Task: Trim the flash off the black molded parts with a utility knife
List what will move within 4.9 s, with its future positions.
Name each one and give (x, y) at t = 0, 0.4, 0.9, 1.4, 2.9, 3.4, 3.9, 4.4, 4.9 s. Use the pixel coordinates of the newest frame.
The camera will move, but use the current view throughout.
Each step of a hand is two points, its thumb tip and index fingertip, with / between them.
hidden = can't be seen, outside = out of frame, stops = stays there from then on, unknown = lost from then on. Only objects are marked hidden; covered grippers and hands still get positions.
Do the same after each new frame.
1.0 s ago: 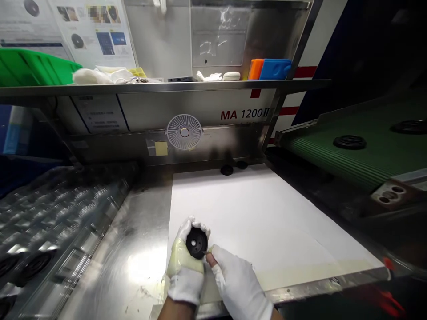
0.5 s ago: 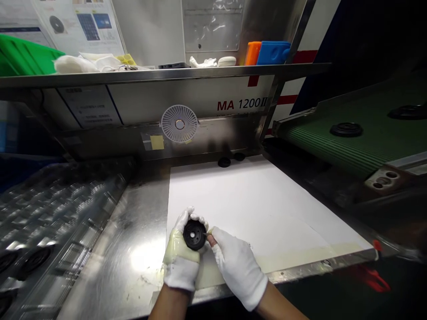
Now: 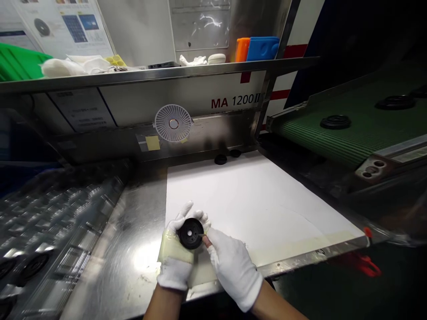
black round molded part: (191, 234) (190, 229) (190, 230) (192, 231) (196, 235) (208, 226) (234, 213) (229, 208) (176, 206)
small metal utility knife: (203, 235) (197, 240) (197, 241) (201, 240) (209, 236) (224, 228) (242, 218) (301, 143) (317, 121)
left hand: (186, 216)/(188, 204) (182, 211)/(181, 206) (184, 211)/(184, 208) (187, 210)/(186, 207) (190, 216)/(194, 209) (203, 206)/(205, 203) (224, 195)/(226, 194) (218, 188)/(222, 186) (169, 188)/(176, 185)
right hand: (207, 238)/(206, 244) (201, 242)/(202, 250) (202, 244)/(202, 252) (206, 243)/(205, 249) (214, 241)/(212, 248) (229, 232)/(227, 241) (247, 224)/(245, 234) (289, 149)/(298, 142) unknown

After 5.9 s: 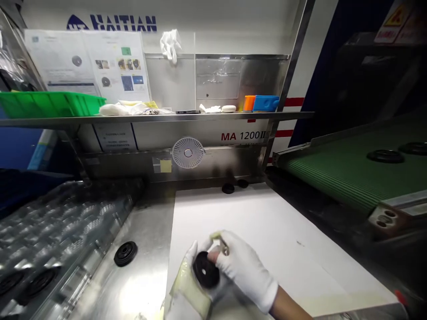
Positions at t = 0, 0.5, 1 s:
black round molded part: (206, 270) (197, 259) (202, 272)
small metal utility knife: (223, 245) (234, 262) (219, 267)
left hand: (201, 240)/(212, 241) (194, 239)/(196, 232) (200, 247)/(202, 241)
right hand: (214, 253)/(214, 243) (228, 267)/(225, 258) (225, 271)/(224, 284)

